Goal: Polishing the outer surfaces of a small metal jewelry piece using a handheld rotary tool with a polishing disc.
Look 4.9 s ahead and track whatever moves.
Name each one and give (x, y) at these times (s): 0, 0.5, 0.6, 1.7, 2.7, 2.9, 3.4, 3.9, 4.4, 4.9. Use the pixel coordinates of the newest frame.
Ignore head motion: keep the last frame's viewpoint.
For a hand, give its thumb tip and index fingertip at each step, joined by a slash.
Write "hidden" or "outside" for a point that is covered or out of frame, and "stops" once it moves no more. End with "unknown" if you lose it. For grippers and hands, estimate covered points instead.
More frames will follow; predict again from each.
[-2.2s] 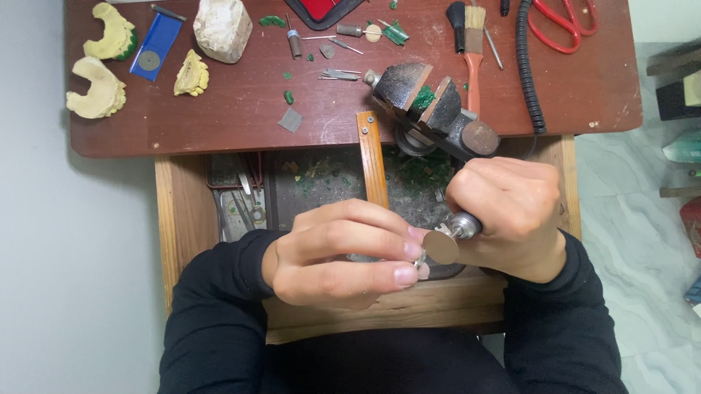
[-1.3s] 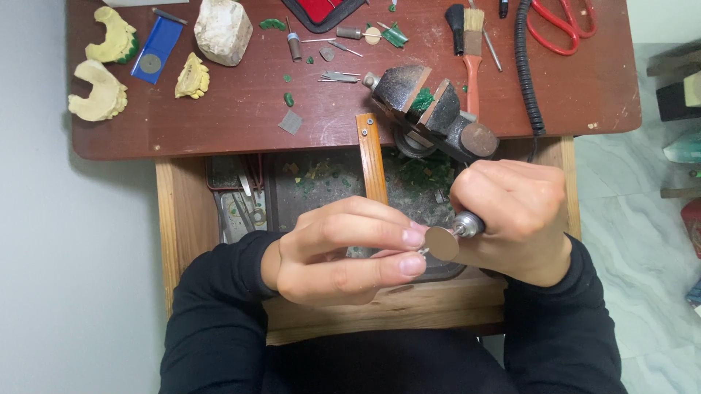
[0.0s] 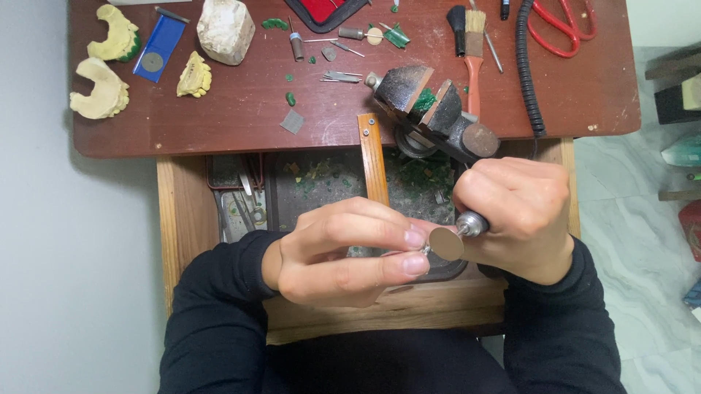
left hand: (414, 260)/(417, 260) (416, 260)/(422, 266) (417, 261)/(422, 265) (401, 269)/(418, 270) (415, 257)/(425, 266) (416, 249)/(425, 266) (413, 255)/(422, 265) (418, 263)/(420, 263) (411, 262)/(416, 265) (412, 262)/(419, 265)
right hand: (420, 223)/(479, 216) (436, 229)/(483, 215) (424, 223)/(481, 214) (414, 226)/(483, 217) (416, 225)/(484, 219) stops

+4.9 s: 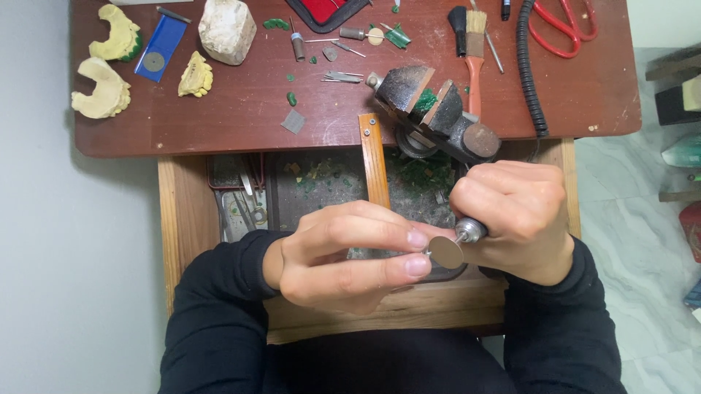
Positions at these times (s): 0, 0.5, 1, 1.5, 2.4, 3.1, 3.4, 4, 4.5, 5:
right hand: (414, 220)/(485, 220) (413, 223)/(485, 220) (414, 231)/(480, 219) (423, 236)/(479, 219) (416, 226)/(486, 220) (431, 224)/(490, 219) (425, 230)/(487, 217) (422, 233)/(489, 219) (418, 230)/(489, 219) (416, 230)/(483, 218)

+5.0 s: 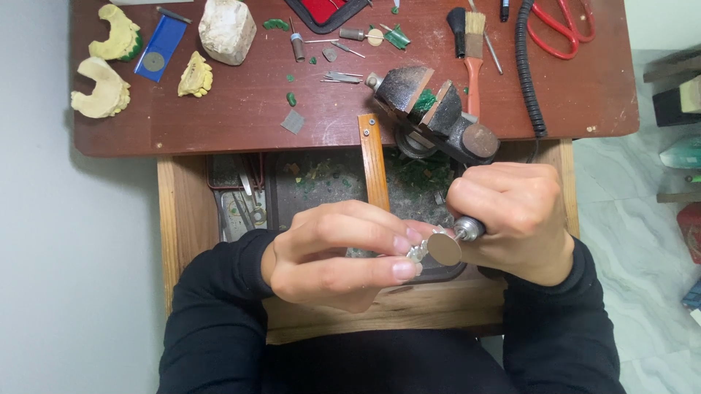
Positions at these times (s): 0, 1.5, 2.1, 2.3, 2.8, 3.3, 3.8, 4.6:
rotary tool with polishing disc: (469, 229) (468, 232) (505, 237) (530, 254) (532, 262) (513, 255) (458, 227) (461, 204)
silver teeth-shaped jewelry piece: (419, 250) (421, 247) (423, 244) (422, 244) (422, 246) (412, 227) (413, 230) (365, 171)
left hand: (406, 258)/(410, 268) (411, 257)/(408, 268) (403, 255)/(396, 254) (401, 250)/(392, 250) (414, 259)/(392, 261) (405, 241)/(385, 207) (398, 241)/(379, 224) (355, 183)/(328, 156)
right hand: (415, 230)/(482, 218) (435, 214)/(477, 225) (418, 235)/(483, 232) (428, 243)/(435, 212) (436, 243)/(432, 215) (406, 263)/(433, 212) (405, 223)/(459, 221) (449, 212)/(440, 189)

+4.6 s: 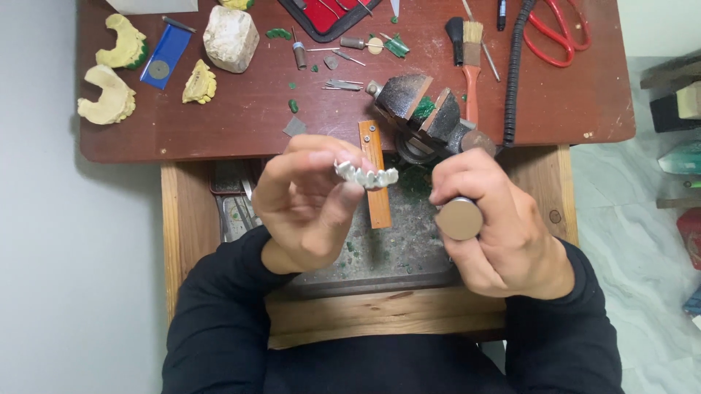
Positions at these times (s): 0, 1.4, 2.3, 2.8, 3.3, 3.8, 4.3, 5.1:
silver teeth-shaped jewelry piece: (367, 176) (398, 226) (399, 226) (401, 228) (401, 233) stops
left hand: (357, 187)/(330, 161) (400, 240)/(373, 219) (401, 237)/(372, 222) (403, 239)/(377, 224) stops
right hand: (449, 216)/(440, 194) (419, 219)/(452, 201) (411, 212)/(449, 203) (409, 212)/(448, 205) (403, 214)/(451, 207) (406, 213)/(451, 206) (409, 221)/(449, 206) (414, 215)/(456, 210)

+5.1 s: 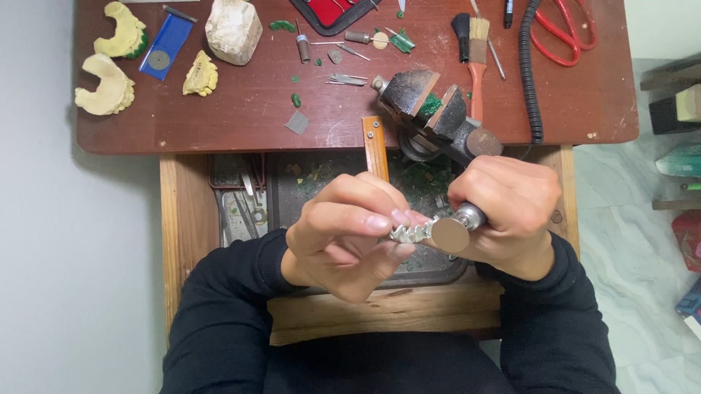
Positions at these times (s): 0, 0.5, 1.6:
left hand: (407, 242)/(383, 227) (407, 237)/(383, 222) (406, 216)/(395, 189)
right hand: (420, 214)/(462, 210) (408, 215)/(454, 208) (419, 229)/(473, 210)

